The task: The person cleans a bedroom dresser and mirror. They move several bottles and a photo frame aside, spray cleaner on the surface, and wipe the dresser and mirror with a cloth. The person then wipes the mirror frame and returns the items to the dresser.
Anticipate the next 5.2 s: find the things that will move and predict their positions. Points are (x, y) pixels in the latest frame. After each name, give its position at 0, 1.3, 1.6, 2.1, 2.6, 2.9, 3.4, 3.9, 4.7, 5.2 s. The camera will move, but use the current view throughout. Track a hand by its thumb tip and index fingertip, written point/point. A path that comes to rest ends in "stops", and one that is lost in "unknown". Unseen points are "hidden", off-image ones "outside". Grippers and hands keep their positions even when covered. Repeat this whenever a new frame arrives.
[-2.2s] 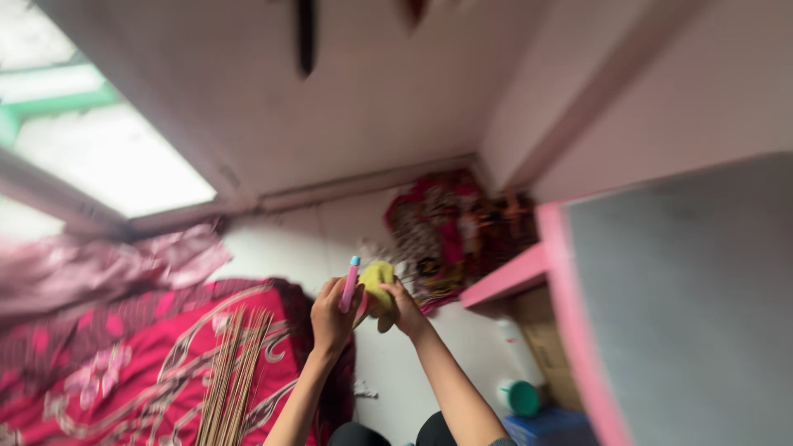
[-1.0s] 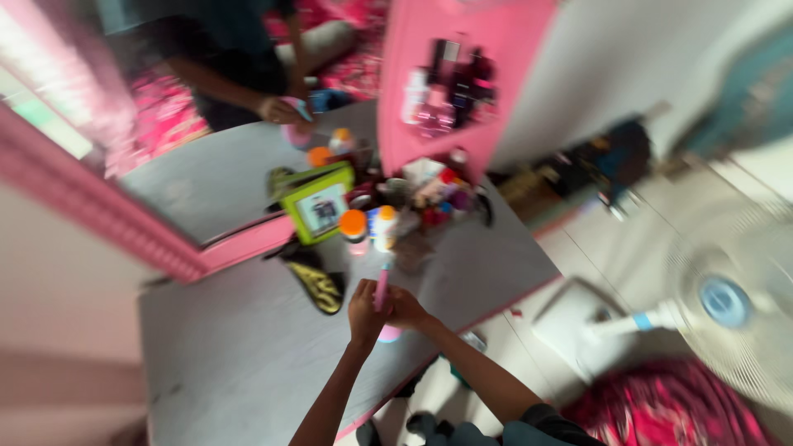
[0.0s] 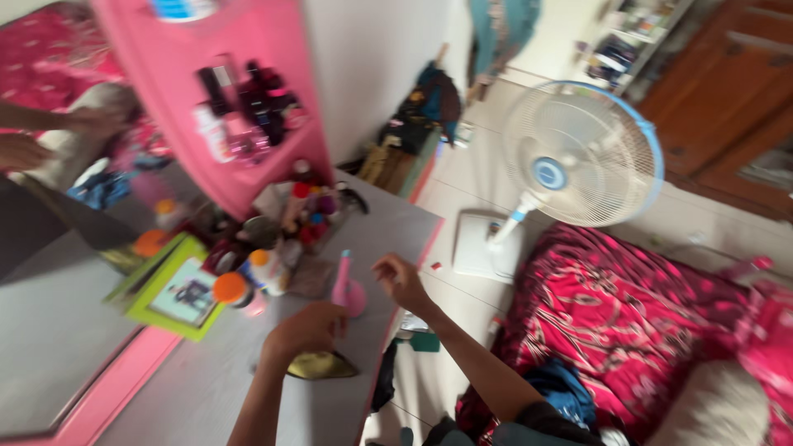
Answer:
yellow and grey cloth: (316, 364) (521, 267) (441, 269) (292, 311) (176, 385) (159, 378) (142, 365) (47, 365) (27, 325) (59, 333)
left hand: (326, 346)/(335, 334) (517, 246)/(517, 251) (398, 232)/(405, 230) (224, 357)/(169, 333) outside/(41, 436) outside/(38, 433) (169, 375)/(172, 363) (60, 383)/(41, 387) outside outside
right hand: (385, 276)/(376, 266) (529, 286)/(523, 270) (487, 255)/(466, 231) (334, 267)/(325, 268) (227, 327)/(213, 318) (236, 314)/(203, 316) (169, 380)/(142, 369) (85, 355)/(36, 371) (46, 341)/(7, 351) (67, 352)/(35, 358)

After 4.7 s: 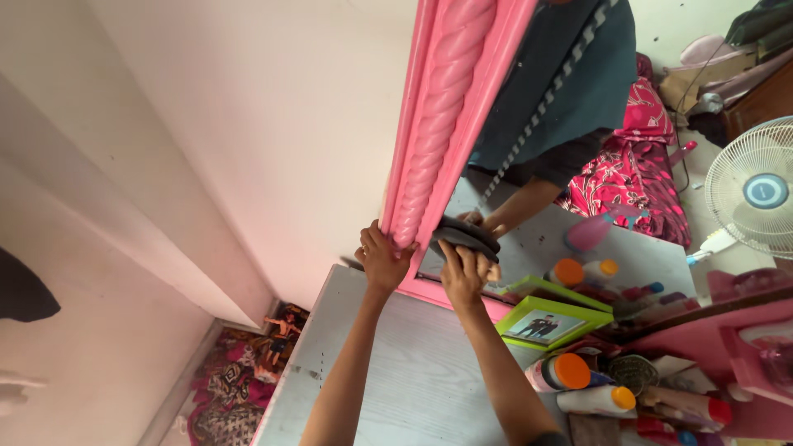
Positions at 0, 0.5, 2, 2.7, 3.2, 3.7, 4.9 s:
yellow and grey cloth: (463, 244) (455, 258) (435, 277) (409, 259) (413, 183) outside (387, 141)
left hand: (418, 244)/(377, 221) (417, 245)/(377, 222) (412, 241)/(370, 218) (382, 219)/(376, 200) (375, 214)/(371, 189) (376, 225)/(368, 198) (343, 243)/(335, 223)
right hand: (453, 262)/(446, 248) (441, 270)/(436, 256) (427, 295)/(418, 282) (404, 252)/(414, 237) (401, 185)/(429, 163) outside (378, 145)/(372, 107)

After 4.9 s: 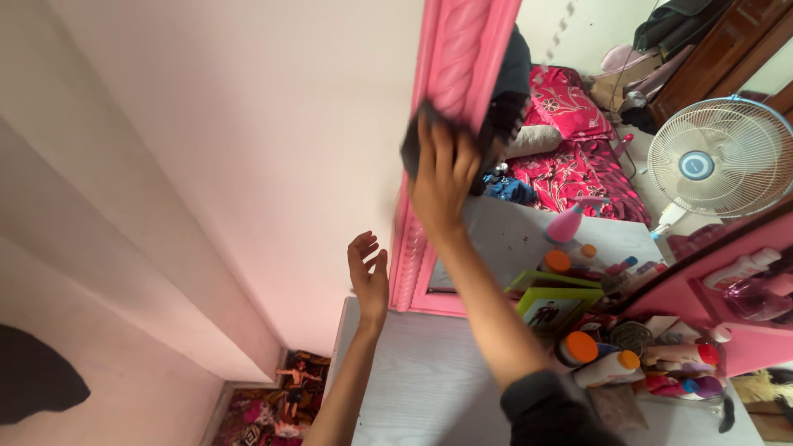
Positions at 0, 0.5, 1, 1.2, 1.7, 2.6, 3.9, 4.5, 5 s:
yellow and grey cloth: (434, 146) (417, 250) (426, 240) (414, 285) (401, 294) (405, 304) (505, 331) (543, 385) (486, 297)
green photo frame: (551, 312) (551, 312) (551, 312) (551, 312) (551, 312) (551, 312) (551, 312) (554, 324) (427, 332)
left hand: (382, 252)/(371, 235) (378, 253)/(370, 238) (388, 260)/(382, 246) (381, 276)/(378, 264) (398, 291)/(391, 281) (404, 300)/(394, 296) (501, 325)/(495, 322) (529, 317)/(518, 305) (401, 321)/(394, 314)
right hand: (421, 153)/(424, 118) (424, 264)/(418, 237) (426, 250)/(437, 221) (416, 297)/(421, 273) (408, 326)/(417, 292) (489, 305)/(491, 286) (507, 336)/(521, 308) (541, 376)/(552, 374) (476, 317)/(471, 294)

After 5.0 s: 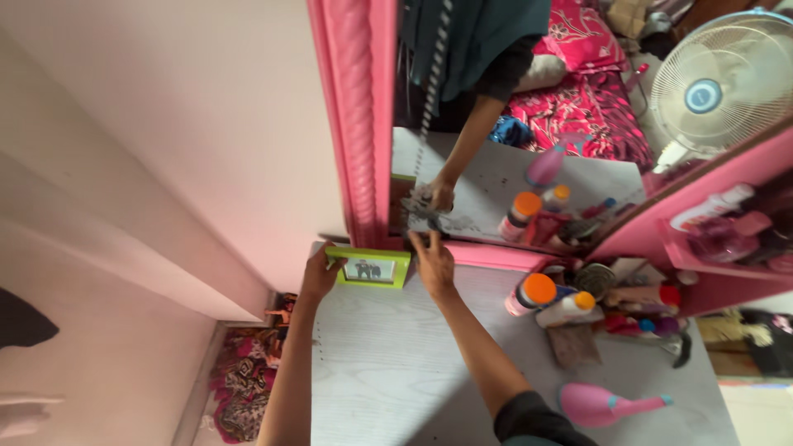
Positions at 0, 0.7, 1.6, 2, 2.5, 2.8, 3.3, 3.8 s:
yellow and grey cloth: (430, 237) (422, 249) (425, 244) (461, 248) (417, 241) (474, 247) (441, 254) (517, 265)
green photo frame: (368, 269) (374, 285) (395, 301) (398, 301) (400, 305) (391, 292) (378, 263) (390, 252)
left hand: (346, 259)/(338, 253) (348, 277)/(348, 268) (356, 286)/(364, 279) (356, 285)/(363, 280) (361, 295)/(369, 289) (355, 265)/(364, 266) (345, 244)/(349, 244) (356, 253)/(338, 254)
right hand: (421, 256)/(414, 233) (421, 260)/(412, 240) (424, 254)/(415, 239) (462, 261)/(457, 244) (415, 248)/(406, 231) (477, 263)/(477, 251) (435, 269)/(432, 250) (502, 268)/(504, 271)

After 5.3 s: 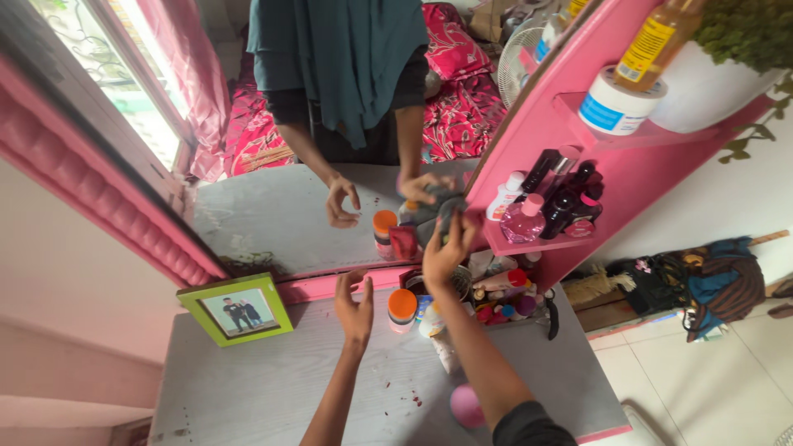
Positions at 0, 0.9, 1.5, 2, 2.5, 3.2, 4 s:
yellow and grey cloth: (449, 221) (456, 208) (480, 160) (488, 146) (521, 94) (525, 78) (525, 88)
left hand: (369, 279)/(365, 274) (355, 288)/(354, 284) (359, 291)/(360, 289) (368, 287)/(369, 285) (368, 287)/(370, 284) (393, 256)/(375, 219) (399, 253)/(380, 214)
right hand: (439, 219)/(455, 205) (444, 219)/(465, 184) (460, 191)/(489, 151) (469, 176)/(497, 137) (494, 130)/(536, 81) (500, 113)/(543, 64) (497, 113)/(549, 65)

